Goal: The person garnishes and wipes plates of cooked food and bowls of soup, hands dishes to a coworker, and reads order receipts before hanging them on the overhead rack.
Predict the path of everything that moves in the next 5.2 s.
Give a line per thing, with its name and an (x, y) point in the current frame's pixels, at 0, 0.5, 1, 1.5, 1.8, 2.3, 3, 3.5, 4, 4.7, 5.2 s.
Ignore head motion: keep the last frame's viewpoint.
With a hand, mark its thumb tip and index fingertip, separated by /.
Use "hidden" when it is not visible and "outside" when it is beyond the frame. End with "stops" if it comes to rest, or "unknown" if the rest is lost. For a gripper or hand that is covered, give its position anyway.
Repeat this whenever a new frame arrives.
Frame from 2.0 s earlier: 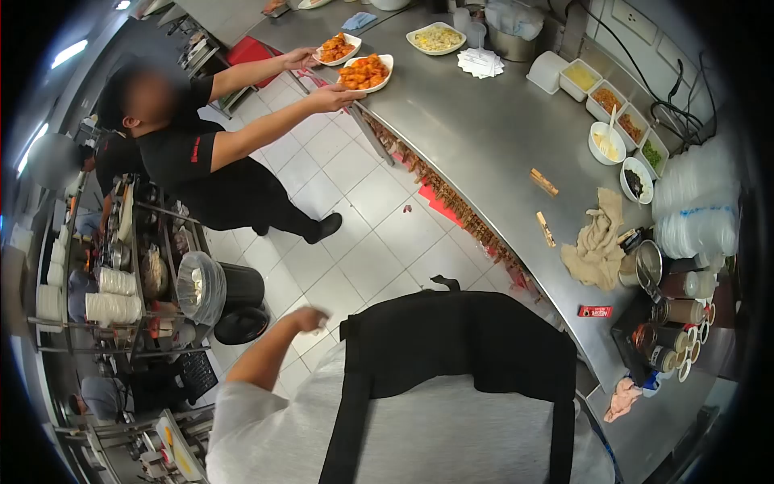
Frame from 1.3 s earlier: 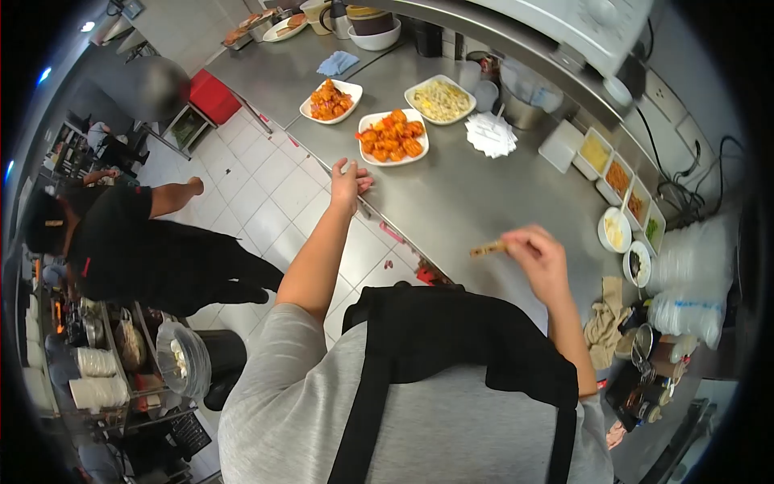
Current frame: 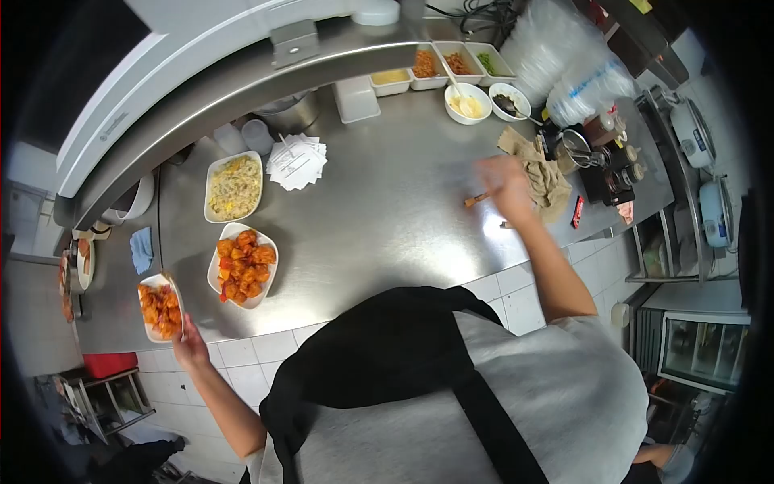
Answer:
white plate of glazed chicken with red onion: (161, 309) (253, 296) (435, 190) (425, 135) (412, 102) (406, 76) (417, 75) (382, 149) (160, 277) (167, 243) (167, 243)
white plate of sweet and sour meat with peppers: (243, 265) (243, 265) (243, 265) (243, 265) (243, 265) (243, 265) (243, 265) (243, 265) (243, 265) (265, 266) (401, 210)
wooden clothespin: (203, 271) (300, 274) (481, 194) (469, 142) (457, 109) (448, 82) (460, 82) (439, 148) (181, 249) hidden hidden
crumpled brown paper napkin: (527, 154) (544, 143) (445, 163) (485, 160) stops
small metal spoon: hidden hidden hidden hidden hidden (437, 62) (439, 37) (442, 49) stops
metal tongs: (583, 157) (583, 157) (583, 157) hidden hidden hidden hidden hidden hidden (575, 139) (592, 138)
left hand: (178, 328)/(180, 318) (273, 347)/(258, 326) (421, 235)/(402, 213) (413, 177)/(400, 163) (402, 140)/(389, 131) (396, 110)/(385, 107) (407, 109)/(394, 101) (368, 193)/(356, 175) (174, 296)/(176, 291) (247, 295)/(245, 292) (447, 261)/(434, 254)
right hand: (486, 177)/(481, 165) (578, 108)/(557, 103) (474, 169)/(459, 171) (452, 71)/(449, 68) (432, 48)/(431, 50) (445, 52)/(445, 52) (466, 30)/(466, 25) (447, 38)/(446, 37) (477, 54)/(474, 46) (588, 143)/(587, 136) (611, 151)/(612, 146)

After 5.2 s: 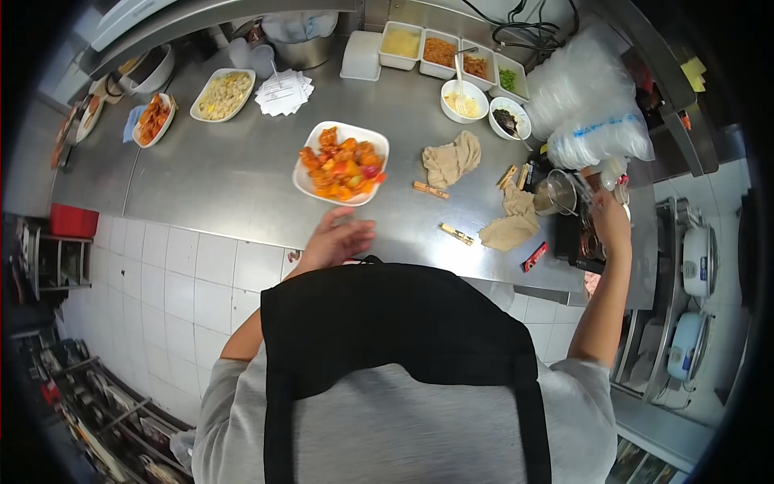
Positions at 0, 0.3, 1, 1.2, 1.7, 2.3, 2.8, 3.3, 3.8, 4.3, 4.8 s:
white plate of sweet and sour meat with peppers: (342, 163) (368, 167) stops
metal tongs: (584, 190) (574, 199) (388, 157) (376, 163) (379, 173) (432, 154) (388, 151) (412, 138) (359, 136) (560, 193) (562, 203)
left hand: (355, 223)/(350, 214) (349, 237)/(355, 228) (260, 226)/(266, 218) (248, 221)/(255, 213) (237, 215)/(246, 210) (246, 212)/(254, 205) (244, 213)/(253, 206) (247, 214)/(254, 208) (247, 213)/(256, 206) (297, 178)/(302, 170) (326, 160)/(329, 148)
right hand: (596, 205)/(599, 202) (582, 212)/(587, 198) (395, 172)/(395, 150) (386, 177)/(383, 156) (394, 189)/(383, 170) (449, 160)/(451, 154) (397, 152)/(398, 141) (426, 136)/(430, 132) (369, 135)/(376, 130) (570, 196)/(578, 189) (492, 131)/(496, 130)

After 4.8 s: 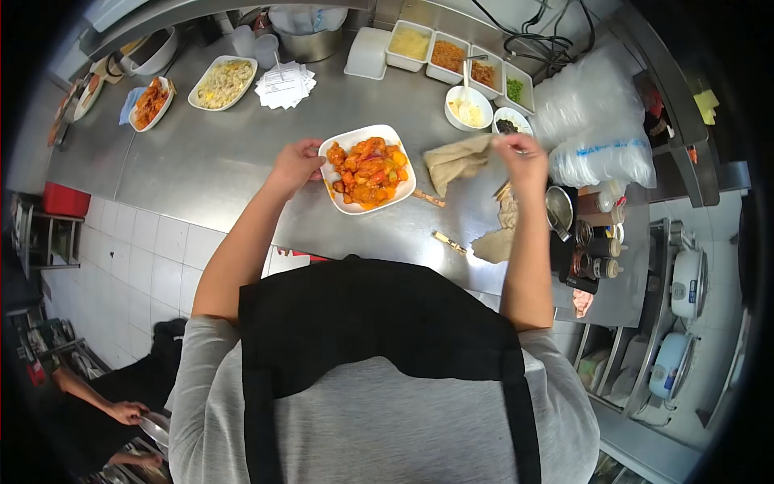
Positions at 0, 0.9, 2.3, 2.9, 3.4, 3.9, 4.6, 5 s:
white plate of sweet and sour meat with peppers: (366, 169) (339, 161) (336, 159) (338, 160) (324, 152) (314, 142) (292, 159) (305, 166)
crumpled brown paper napkin: (457, 161) (391, 156) (414, 151) (427, 150) (381, 142) (390, 140) (392, 164) (385, 162)
left hand: (324, 159)/(327, 147) (299, 148)/(306, 136) (293, 149)/(297, 138) (322, 200)/(318, 188) (296, 194)/(300, 181) (290, 187)/(296, 178) (299, 205)/(296, 202) (249, 155)/(252, 152)
right hand: (496, 144)/(500, 143) (371, 126)/(356, 127) (433, 150)/(425, 139) (417, 164)/(425, 143) (386, 134)/(385, 122) (390, 153)/(389, 137) (398, 181)/(395, 170) (423, 146)/(424, 148)

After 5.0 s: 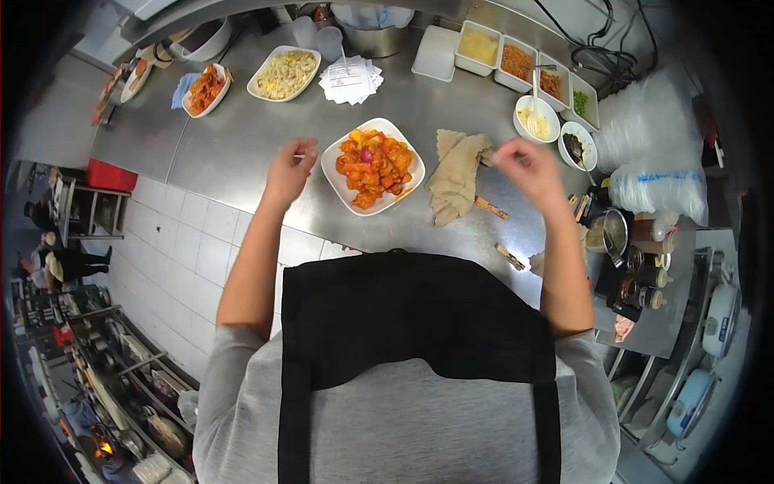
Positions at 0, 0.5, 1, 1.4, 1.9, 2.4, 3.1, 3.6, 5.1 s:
white plate of sweet and sour meat with peppers: (373, 167) (367, 171) (368, 172) (368, 172) (369, 170) (364, 162) (365, 162) (364, 161) (463, 95)
crumpled brown paper napkin: (457, 173) (461, 141) (425, 171) (443, 150) (441, 161) (447, 179) (436, 167) (406, 168) (528, 215)
left hand: (315, 152)/(317, 148) (322, 183)/(326, 174) (327, 183)/(335, 174) (327, 185)/(333, 175) (328, 189)/(334, 176) (328, 181)/(334, 174) (330, 186)/(334, 176) (329, 185)/(334, 175) (421, 105)/(424, 102)
right hand: (496, 161)/(497, 162) (502, 135)/(505, 130) (411, 159)/(405, 148) (412, 166)/(399, 154) (413, 183)/(399, 177) (477, 176)/(473, 158) (437, 177)/(431, 169) (409, 180)/(400, 175) (546, 73)/(549, 67)

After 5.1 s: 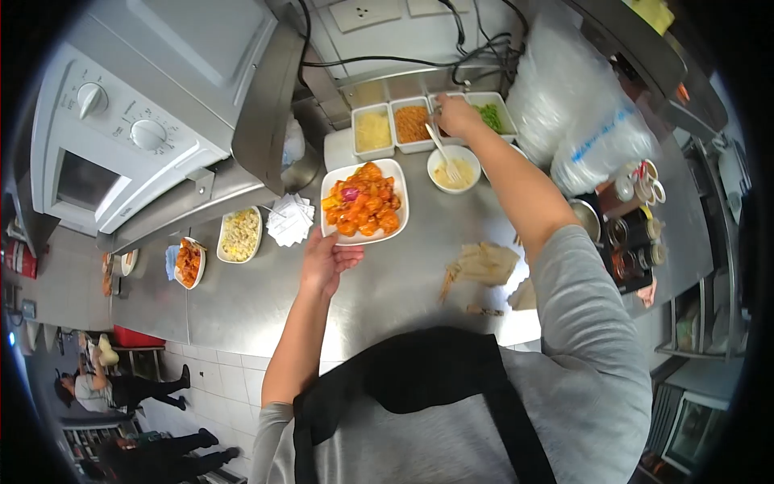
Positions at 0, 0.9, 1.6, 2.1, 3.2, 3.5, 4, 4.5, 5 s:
white plate of sweet and sour meat with peppers: (364, 202) (372, 149) (378, 150) (373, 193) (559, 383) (651, 369) (687, 262) (674, 173) (674, 173)
small metal spoon: (433, 106) (412, 94) (375, 114) (412, 109) hidden hidden hidden hidden hidden
left hand: (333, 234)/(338, 227) (345, 173)/(342, 168) (351, 175)/(353, 170) (345, 223)/(346, 213) (384, 333)/(388, 317) (378, 340)/(380, 331) (463, 340)/(451, 326) (548, 322)/(551, 310) (487, 323)/(488, 314)
right hand: (436, 118)/(437, 109) (432, 88)/(433, 93) (401, 104)/(402, 103) (417, 100)/(418, 90) (577, 399)/(578, 372) (646, 387)/(649, 372) (688, 278)/(684, 273) (677, 208)/(676, 207) (674, 257)/(671, 255)

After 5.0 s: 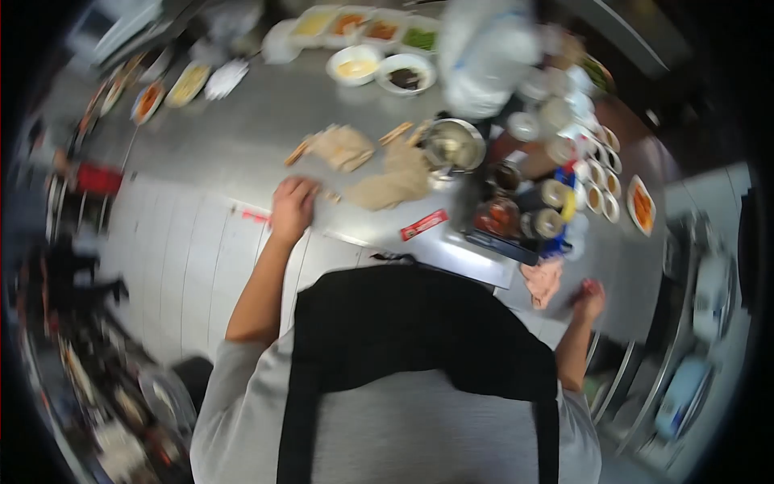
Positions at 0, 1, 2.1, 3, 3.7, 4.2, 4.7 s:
white plate of sweet and sour meat with peppers: (641, 203) (641, 203) (635, 200) hidden (626, 218) stops
wooden clothespin with black markings: (327, 194) (627, 260) hidden hidden hidden hidden hidden
left hand: (312, 194)/(314, 185) (517, 293)/(528, 273) (495, 284)/(494, 260) (345, 296)/(325, 278) (261, 226)/(253, 214) (269, 221)/(270, 206) (241, 209)/(234, 200)
right hand: (599, 285)/(596, 281) (635, 266)/(635, 264) (633, 218)/(631, 211) unknown

